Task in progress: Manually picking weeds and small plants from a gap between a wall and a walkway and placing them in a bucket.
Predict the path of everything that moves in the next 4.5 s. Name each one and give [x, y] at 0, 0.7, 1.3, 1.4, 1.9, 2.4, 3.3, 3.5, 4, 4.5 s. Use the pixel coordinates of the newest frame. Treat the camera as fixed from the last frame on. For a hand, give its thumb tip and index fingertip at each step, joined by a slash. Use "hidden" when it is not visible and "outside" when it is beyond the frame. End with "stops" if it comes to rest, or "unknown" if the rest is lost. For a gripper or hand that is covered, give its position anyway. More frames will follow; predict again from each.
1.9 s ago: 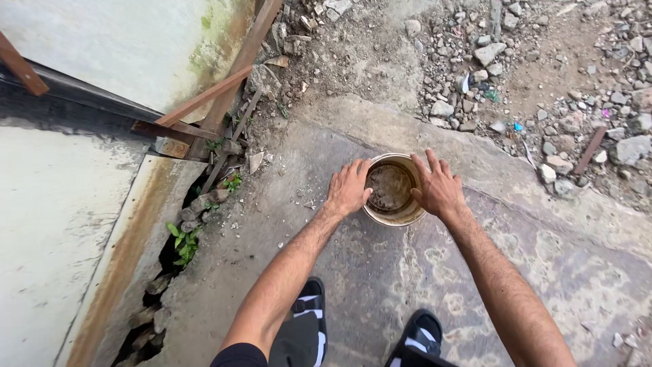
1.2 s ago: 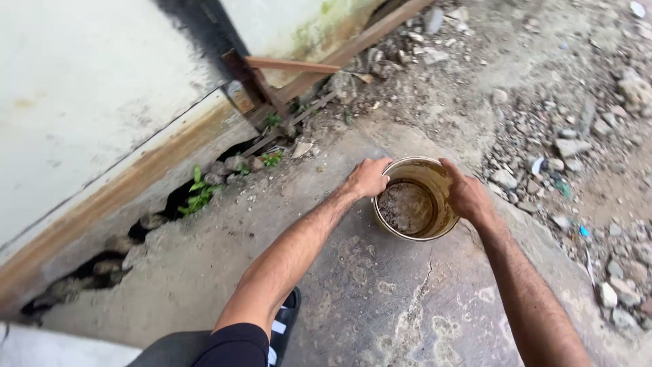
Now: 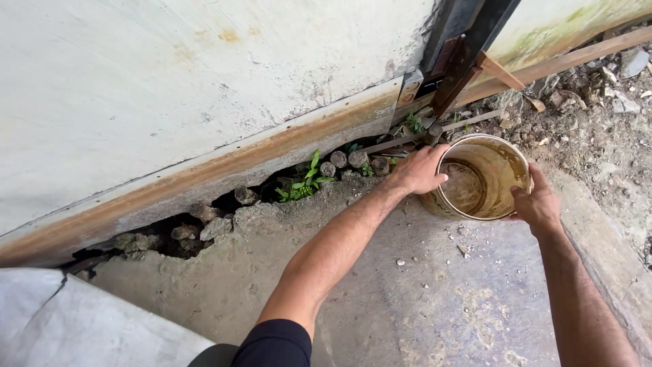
left hand: [448, 181]/[447, 146] [398, 159]/[405, 148] [288, 172]/[291, 170] [266, 183]/[270, 181] [264, 223]/[268, 223] [273, 210]/[274, 207] [276, 201]/[273, 196] [281, 197]/[279, 190] [288, 197]/[287, 193] [283, 192]/[283, 193]
right hand: [511, 190]/[524, 163] [455, 155]/[468, 123] [318, 171]/[312, 153] [308, 176]/[300, 163] [294, 187]/[283, 179] [292, 180]/[296, 186] [294, 180]/[297, 182] [296, 173]/[301, 174] [316, 168]/[321, 174] [316, 172]/[321, 176]

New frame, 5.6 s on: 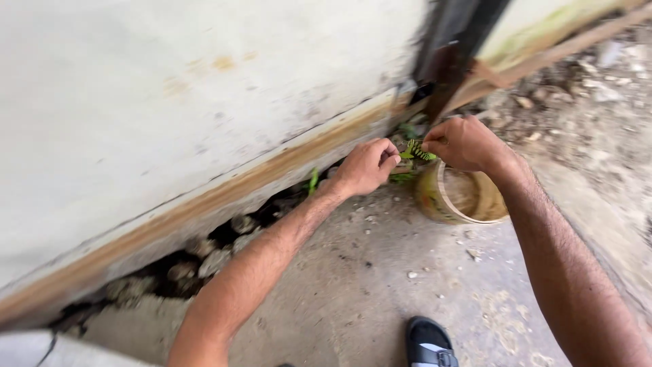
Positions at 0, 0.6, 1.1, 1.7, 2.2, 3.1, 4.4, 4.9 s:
yellow plastic bucket: [461, 192] [461, 192] [461, 192] [461, 192] [469, 182] [511, 171] [480, 191] [480, 191]
small leafy weed sprig: [416, 152] [489, 168] [442, 184] [461, 162] [498, 198] [498, 198] hidden hidden
left hand: [398, 160]/[393, 158] [471, 170]/[472, 167] [433, 198]/[430, 181] [462, 168]/[461, 159] [459, 186]/[439, 156] [504, 174]/[494, 148] [264, 208]/[262, 192] [264, 230]/[262, 218]
right hand: [423, 148]/[428, 145] [488, 175]/[484, 164] [458, 167]/[447, 164] [463, 172]/[458, 168] [510, 169]/[510, 151] [587, 181]/[580, 156] [292, 200]/[281, 183] [293, 209]/[281, 216]

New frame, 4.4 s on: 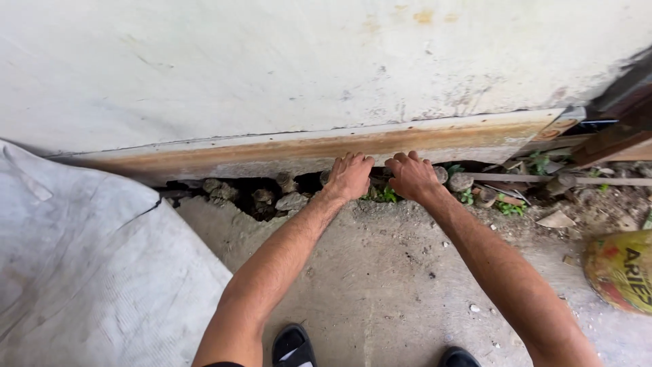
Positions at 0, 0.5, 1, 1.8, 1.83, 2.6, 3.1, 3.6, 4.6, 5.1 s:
tall long-leaved weed: [386, 193] [386, 193] [386, 193] [386, 193] [386, 193] [393, 186] [394, 190] [398, 190] [402, 189] [406, 193]
left hand: [364, 180]/[368, 165] [349, 199]/[352, 188] [351, 196]/[352, 187] [355, 195]/[355, 188] [355, 196]/[356, 188] [375, 201]/[367, 194] [373, 201]/[368, 196] [383, 206]/[384, 204] [388, 202]/[386, 192] [388, 199]/[390, 199]
right hand: [392, 185]/[389, 164] [384, 193]/[369, 194] [376, 194]/[368, 198] [381, 193]/[373, 194] [382, 192]/[374, 194] [396, 186]/[393, 187] [401, 190]/[399, 189] [407, 188]/[405, 188] [411, 189]/[410, 191] [412, 191]/[411, 191]

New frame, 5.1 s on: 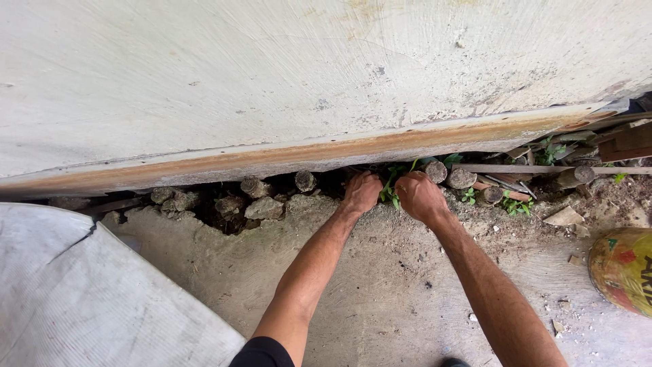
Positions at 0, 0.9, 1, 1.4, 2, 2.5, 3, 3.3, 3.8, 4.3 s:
tall long-leaved weed: [392, 189] [383, 183] [389, 186] [392, 197] [398, 182] [403, 182] [400, 170] [444, 168] outside outside
left hand: [372, 193]/[375, 192] [364, 194]/[366, 192] [367, 197]/[367, 196] [366, 193]/[366, 196] [378, 202]/[376, 191] [374, 197]/[372, 193] [384, 190]/[378, 189] [425, 195]/[416, 187] outside outside
right hand: [400, 188]/[398, 187] [405, 188]/[402, 189] [405, 189]/[402, 188] [410, 196]/[402, 191] [406, 187]/[405, 186] [409, 188]/[407, 188] [417, 187]/[415, 188] [449, 180]/[451, 177] outside outside

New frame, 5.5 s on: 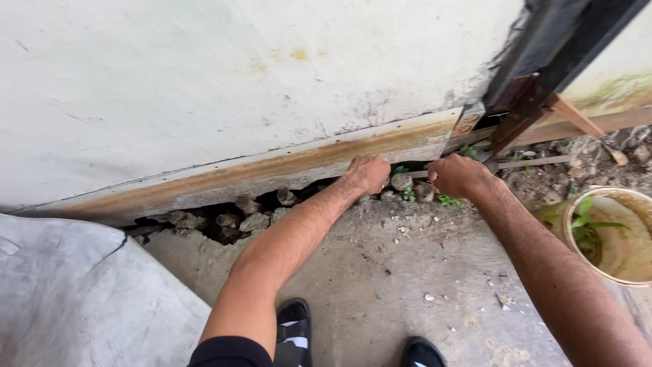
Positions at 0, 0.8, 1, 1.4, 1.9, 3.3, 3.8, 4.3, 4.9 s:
small broad-leaved weed: hidden hidden hidden hidden [341, 191] [525, 191] [586, 228] [570, 242] [570, 242]
left hand: [375, 183]/[377, 180] [349, 199]/[359, 184] [349, 194]/[348, 194] [340, 199]/[340, 186] [333, 195]/[331, 195] [468, 195]/[467, 188] [527, 222]/[526, 216] [453, 194]/[451, 187] [372, 193]/[373, 186]
right hand: [438, 178]/[435, 182] [380, 204]/[378, 207] [374, 211]/[373, 213] [370, 212]/[369, 213] [363, 206]/[359, 206] [526, 198]/[527, 196] [622, 249]/[613, 235] [489, 195]/[487, 193] [395, 201]/[408, 193]

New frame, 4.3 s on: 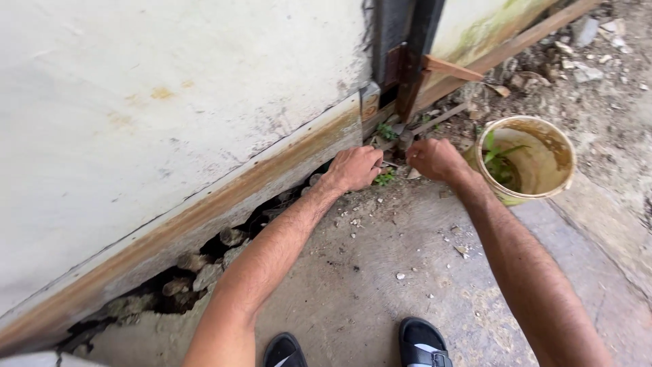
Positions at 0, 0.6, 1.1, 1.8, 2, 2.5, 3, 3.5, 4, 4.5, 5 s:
left hand: [379, 170]/[374, 165] [308, 199]/[306, 193] [302, 198]/[299, 196] [322, 190]/[320, 188] [330, 189]/[331, 180] [340, 187]/[341, 182] [337, 183]/[345, 179] [336, 186]/[338, 182] [330, 187]/[328, 186] stops
right hand: [411, 159]/[408, 157] [334, 197]/[343, 185] [349, 185]/[350, 194] [351, 180]/[351, 179] [361, 168]/[365, 166] [381, 170]/[380, 169] [393, 170]/[384, 173] [384, 174]/[378, 173] [366, 182]/[368, 177] [375, 178]/[371, 178] [374, 171]/[376, 172]

